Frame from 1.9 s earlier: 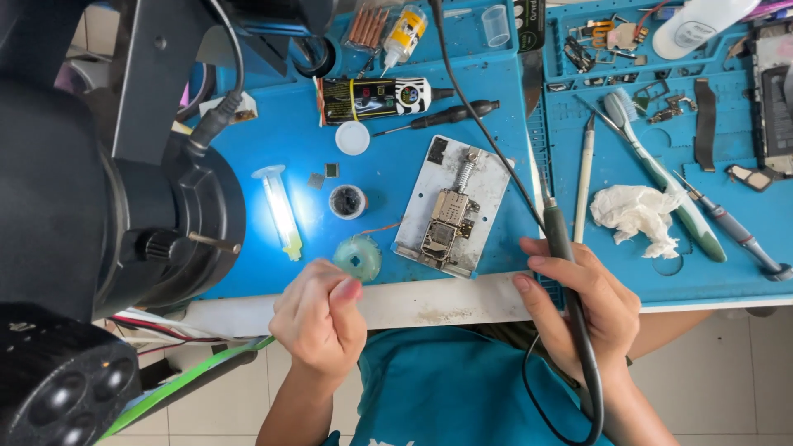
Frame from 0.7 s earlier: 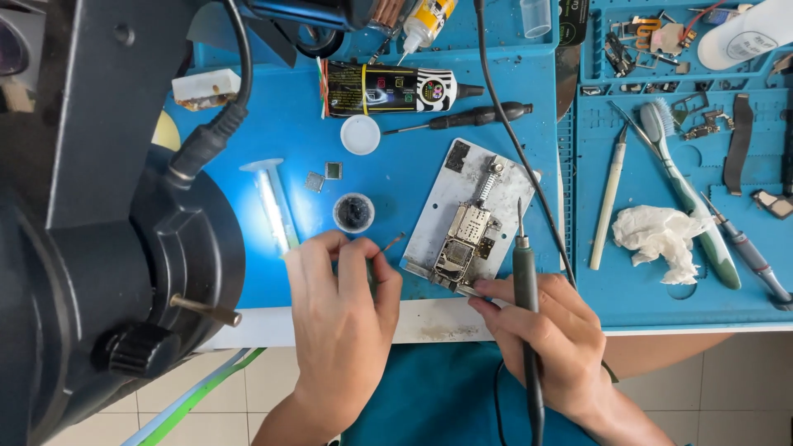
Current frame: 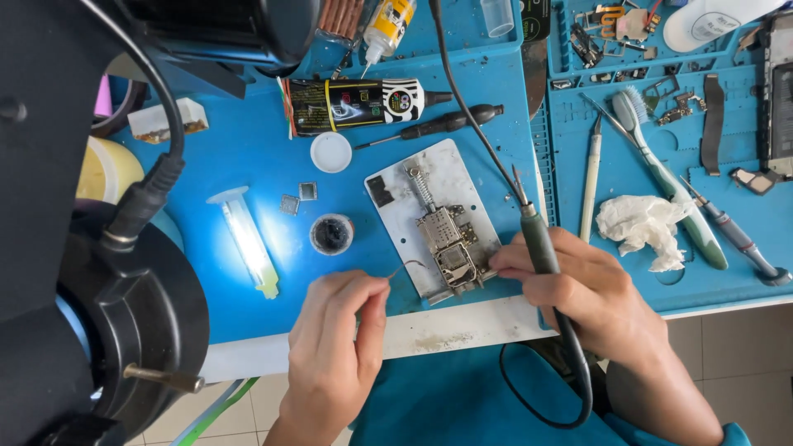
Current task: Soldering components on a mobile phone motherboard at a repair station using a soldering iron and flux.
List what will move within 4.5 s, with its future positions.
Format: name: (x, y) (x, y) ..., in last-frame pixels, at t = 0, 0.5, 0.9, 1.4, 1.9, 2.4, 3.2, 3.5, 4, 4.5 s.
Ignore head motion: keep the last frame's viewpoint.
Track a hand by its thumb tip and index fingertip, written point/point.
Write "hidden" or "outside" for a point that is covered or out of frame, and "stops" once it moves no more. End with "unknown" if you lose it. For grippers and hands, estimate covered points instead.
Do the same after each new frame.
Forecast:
soldering iron with dark green grip: (543, 258) (595, 234) (594, 229) (596, 232) (597, 258) (621, 279) (548, 316) stops
green spool of desoldering wick: hidden hidden hidden hidden (448, 352) (440, 329) (444, 322) stops
left hand: (380, 297)/(381, 285) (448, 292)/(453, 275) (447, 296)/(450, 278) (454, 297)/(451, 272) (451, 298)/(453, 314) (441, 284)/(448, 301) (445, 283)/(448, 297) stops
right hand: (538, 283)/(532, 295) (502, 296)/(565, 289) (506, 278)/(564, 286) (506, 274)/(565, 293) (505, 284)/(559, 314) (626, 368)/(614, 289) (531, 333)/(546, 322) (534, 331)/(545, 320) (528, 330)/(539, 320) (526, 331)/(539, 318)

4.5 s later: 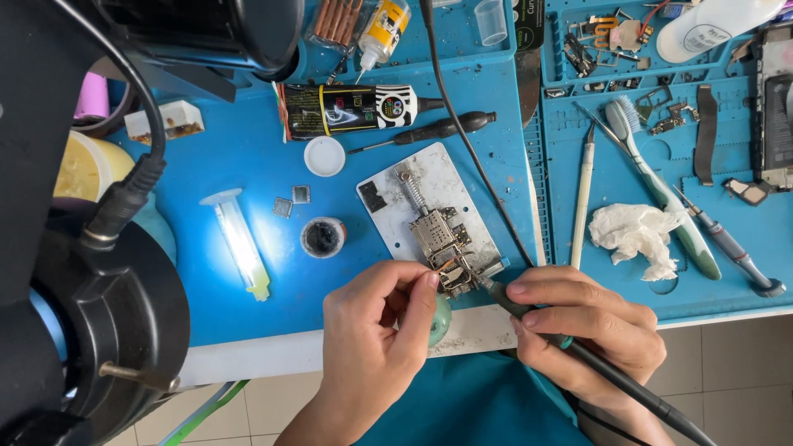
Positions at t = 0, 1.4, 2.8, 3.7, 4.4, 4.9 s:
soldering iron with dark green grip: (532, 317) (518, 317) (509, 320) stops
green spool of desoldering wick: (432, 318) (425, 315) (413, 313) hidden hidden hidden
right hand: (512, 334)/(525, 321) (501, 333)/(516, 323) (485, 329)/(503, 323) stops

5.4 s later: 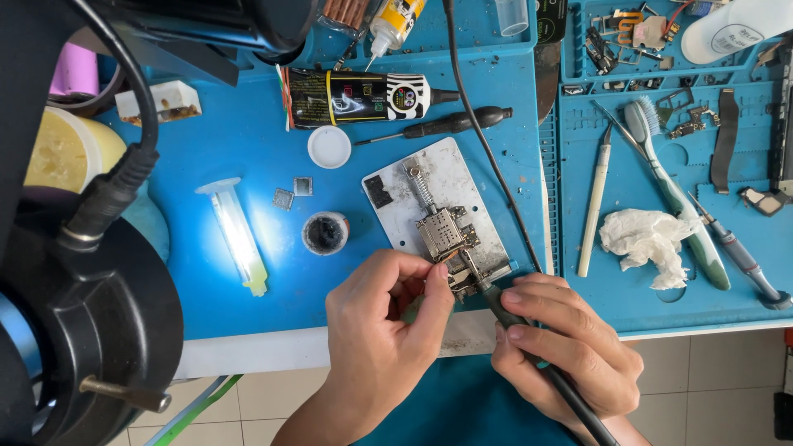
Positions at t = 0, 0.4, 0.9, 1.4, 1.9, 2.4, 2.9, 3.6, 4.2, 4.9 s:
green spool of desoldering wick: hidden hidden hidden hidden (409, 315) (409, 319) (408, 323) (413, 325) stops
left hand: (445, 272)/(435, 286) (446, 272)/(435, 285) (443, 272)/(433, 286) (444, 273)/(434, 287) (440, 274)/(430, 288) (434, 281)/(425, 294) (435, 286)/(429, 298) (444, 290)/(437, 304) (444, 291)/(440, 302) (447, 295)/(441, 305)
right hand: (489, 333)/(508, 330) (490, 335)/(508, 331) (487, 335)/(508, 331) (487, 337)/(506, 332) (484, 341)/(505, 334) (479, 350)/(499, 338) (484, 344)/(503, 338) (491, 340)/(511, 327) (493, 342)/(513, 329) (501, 330)/(520, 322)

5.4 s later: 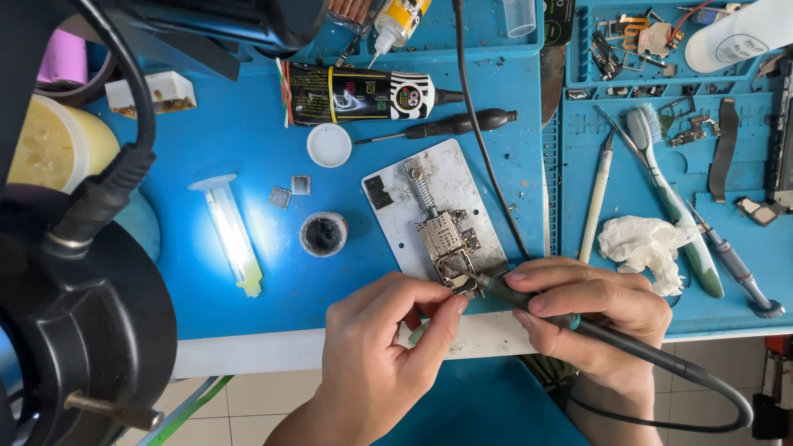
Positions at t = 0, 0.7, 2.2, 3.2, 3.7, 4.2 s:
soldering iron with dark green grip: (535, 305) (542, 311) outside hidden hidden hidden
green spool of desoldering wick: (420, 334) (421, 341) (285, 288) stops
left hand: (461, 303)/(453, 305) (457, 308)/(448, 315) (260, 275)/(222, 282) (242, 278)/(171, 277) (250, 273)/(178, 269) (238, 307)/(168, 301)
right hand: (516, 319)/(534, 307) (522, 322)/(543, 314) outside outside unknown

